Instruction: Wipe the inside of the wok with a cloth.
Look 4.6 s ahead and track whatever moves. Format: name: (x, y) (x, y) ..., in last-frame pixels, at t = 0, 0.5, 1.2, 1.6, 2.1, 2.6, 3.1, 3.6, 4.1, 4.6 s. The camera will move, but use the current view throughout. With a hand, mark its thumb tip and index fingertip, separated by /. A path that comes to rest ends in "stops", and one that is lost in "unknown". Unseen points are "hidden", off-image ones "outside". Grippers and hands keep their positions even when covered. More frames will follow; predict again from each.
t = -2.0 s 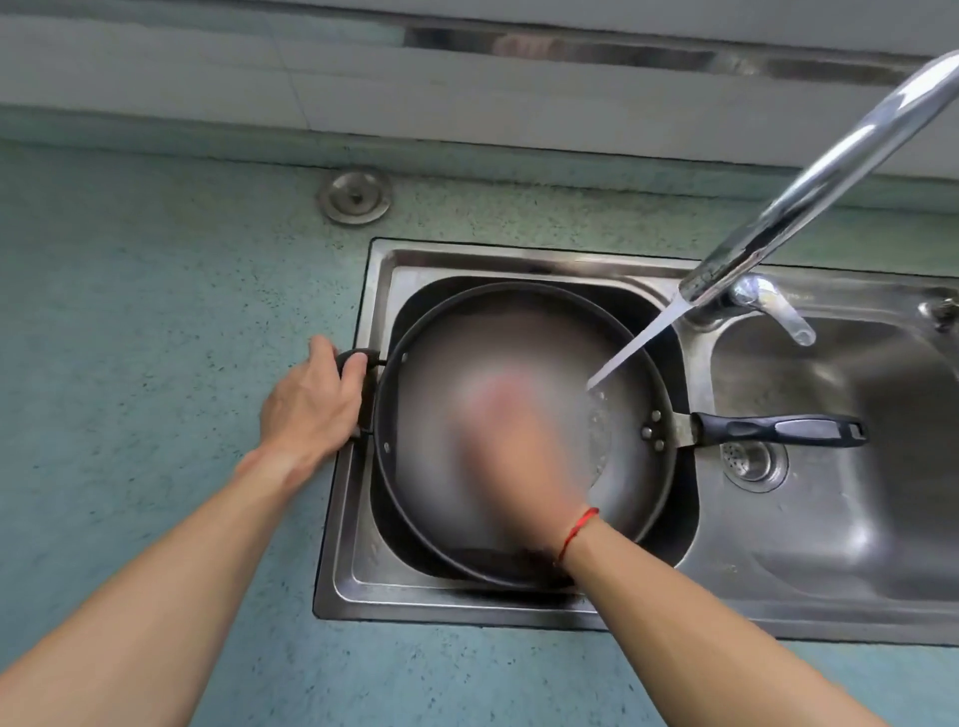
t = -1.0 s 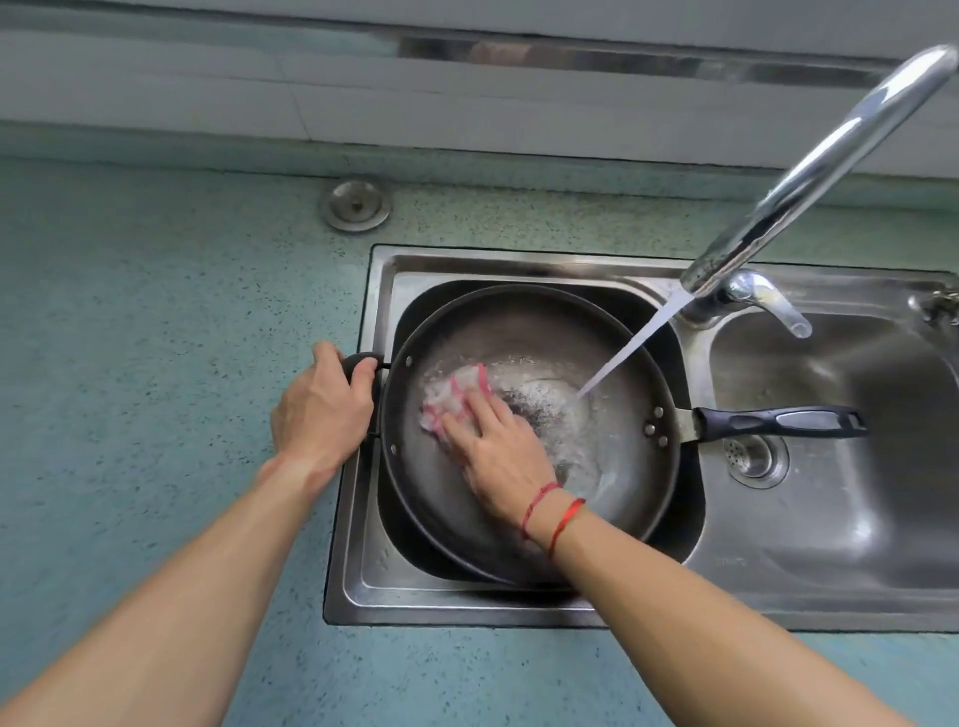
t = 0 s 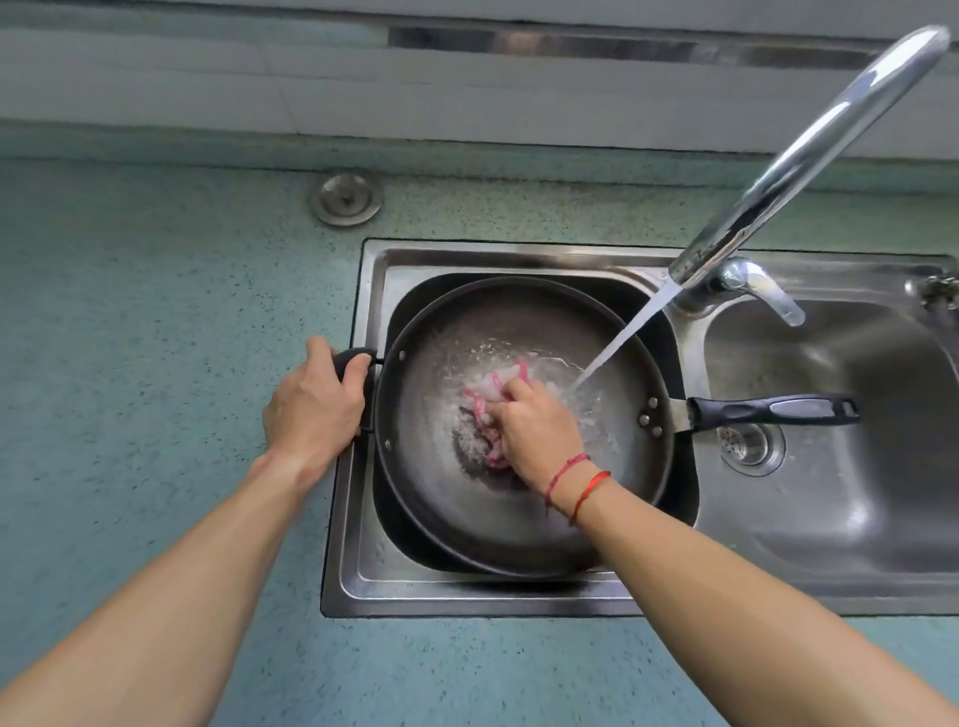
pink and white dishcloth: (491, 405) (530, 449) (566, 401) (462, 460) (550, 385) (455, 466) (533, 378) (447, 460) (554, 390) (514, 456)
right hand: (501, 435)/(495, 429) (530, 480)/(524, 448) (569, 433)/(565, 390) (474, 491)/(468, 477) (552, 413)/(554, 406) (468, 477)/(470, 474) (541, 418)/(542, 393) (461, 489)/(466, 488) (558, 419)/(554, 386) (528, 462)/(523, 456)

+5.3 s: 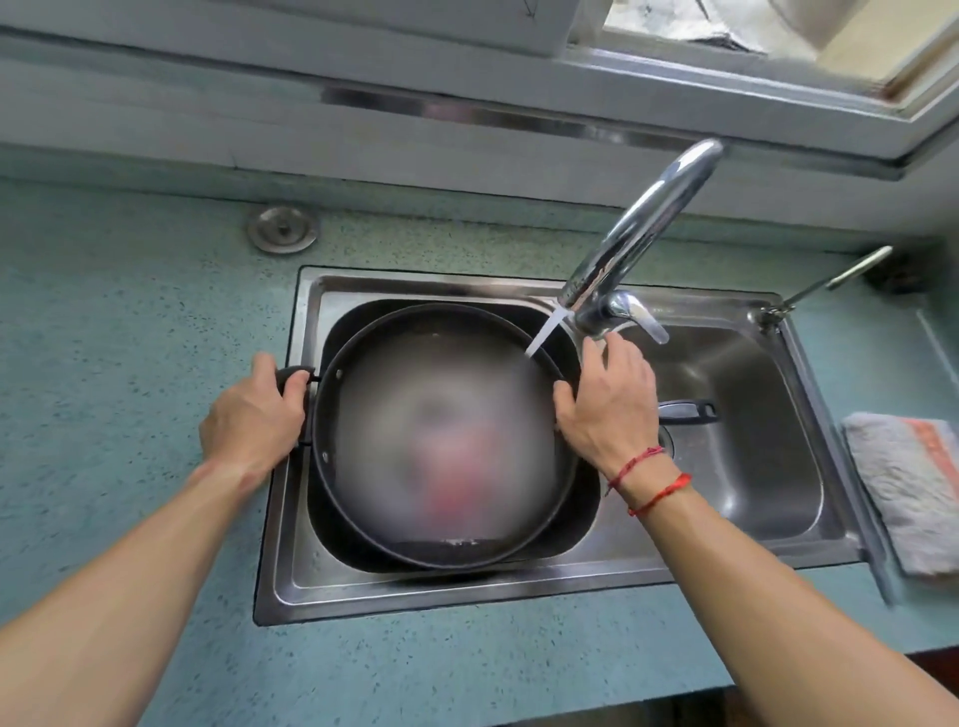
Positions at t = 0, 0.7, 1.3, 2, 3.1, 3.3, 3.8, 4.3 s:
pink and white dishcloth: (456, 469) (456, 469) (431, 465) (463, 412) (483, 425) (482, 480) (391, 425) (483, 452)
right hand: (566, 385)/(591, 361) (579, 373)/(624, 336) (434, 474)/(432, 446) (467, 411)/(464, 397) (483, 416)/(487, 413) (483, 471)/(482, 470) (389, 415)/(385, 419) (488, 447)/(486, 447)

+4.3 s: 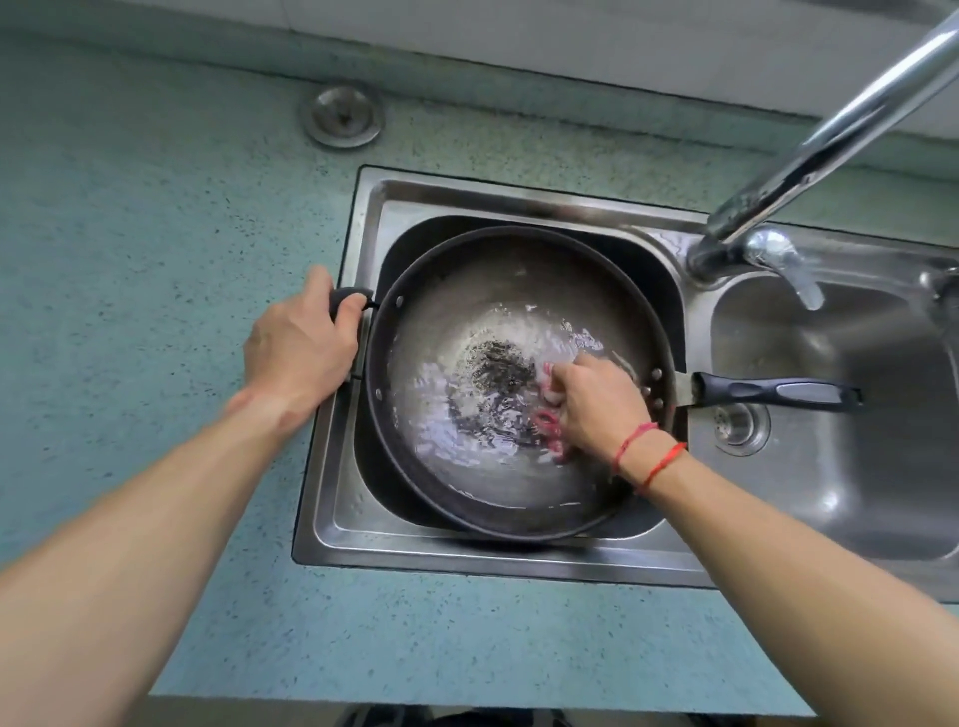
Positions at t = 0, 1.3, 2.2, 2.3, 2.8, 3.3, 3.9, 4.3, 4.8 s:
pink and white dishcloth: (553, 411) (443, 434) (546, 448) (502, 459) (461, 303) (560, 443) (428, 316) (571, 362) (414, 419)
right hand: (558, 404)/(557, 404) (459, 463)/(453, 463) (556, 456)/(541, 456) (518, 469)/(499, 470) (463, 318)/(450, 301) (566, 443)/(560, 444) (433, 326)/(424, 328) (576, 360)/(571, 358) (438, 422)/(417, 428)

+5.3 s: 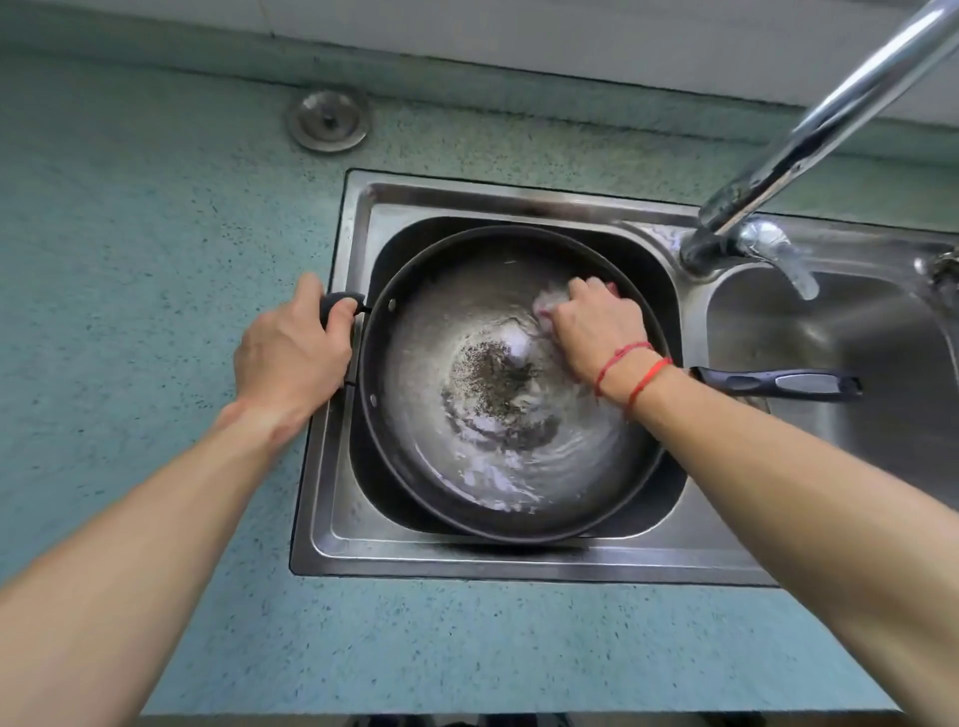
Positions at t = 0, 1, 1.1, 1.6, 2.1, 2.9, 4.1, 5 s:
pink and white dishcloth: (551, 309) (409, 342) (404, 338) (407, 463) (489, 496) (380, 401) (569, 273) (383, 410)
right hand: (560, 316)/(556, 318) (414, 309)/(419, 302) (409, 303)/(416, 297) (393, 456)/(391, 451) (503, 500)/(485, 491) (361, 364)/(371, 378) (580, 273)/(578, 288) (375, 409)/(408, 427)

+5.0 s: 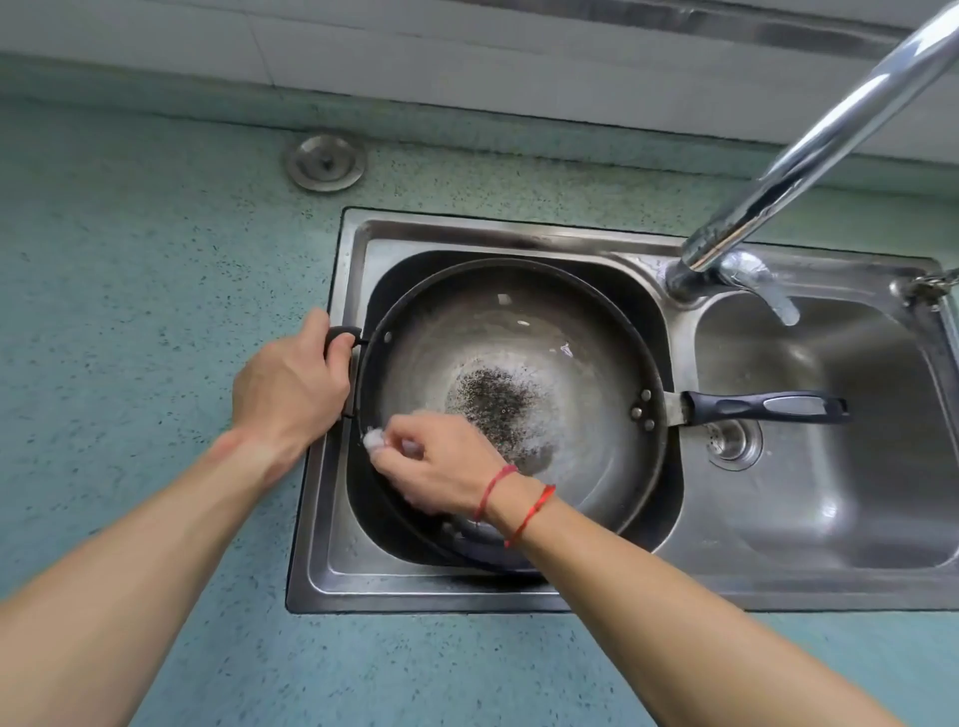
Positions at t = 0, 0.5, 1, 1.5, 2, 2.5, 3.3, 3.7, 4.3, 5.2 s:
pink and white dishcloth: (381, 442) (494, 422) (480, 316) (394, 346) (459, 539) (614, 465) (469, 286) (512, 277) (603, 477) (445, 330)
right hand: (373, 441)/(405, 458) (491, 436)/(496, 427) (509, 280)/(520, 296) (390, 307)/(399, 319) (434, 531)/(450, 541) (606, 448)/(611, 423) (475, 293)/(485, 288) (531, 273)/(526, 273) (611, 466)/(612, 463) (467, 340)/(461, 341)

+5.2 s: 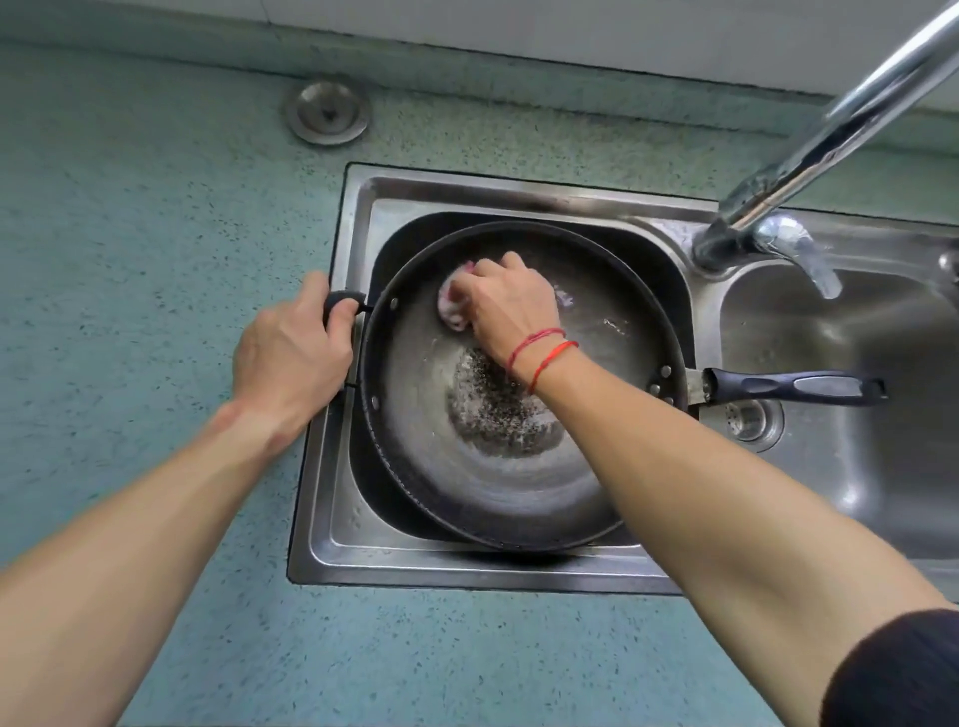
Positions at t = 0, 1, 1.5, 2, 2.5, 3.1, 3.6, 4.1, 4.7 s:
pink and white dishcloth: (454, 298) (442, 435) (559, 349) (501, 446) (502, 344) (541, 393) (542, 413) (591, 315) (624, 335)
left hand: (342, 295)/(322, 318) (344, 292)/(322, 315) (345, 294)/(323, 319) (345, 295)/(325, 318) (345, 295)/(325, 320) (349, 292)/(320, 311) (356, 283)/(309, 295) (470, 344)/(464, 250) (602, 364)/(589, 342)
right hand: (476, 309)/(470, 311) (459, 430)/(443, 428) (569, 349)/(560, 348) (517, 440)/(505, 446) (518, 342)/(502, 331) (561, 442)/(536, 401) (558, 420)/(546, 396) (596, 358)/(613, 274) (594, 401)/(577, 357)

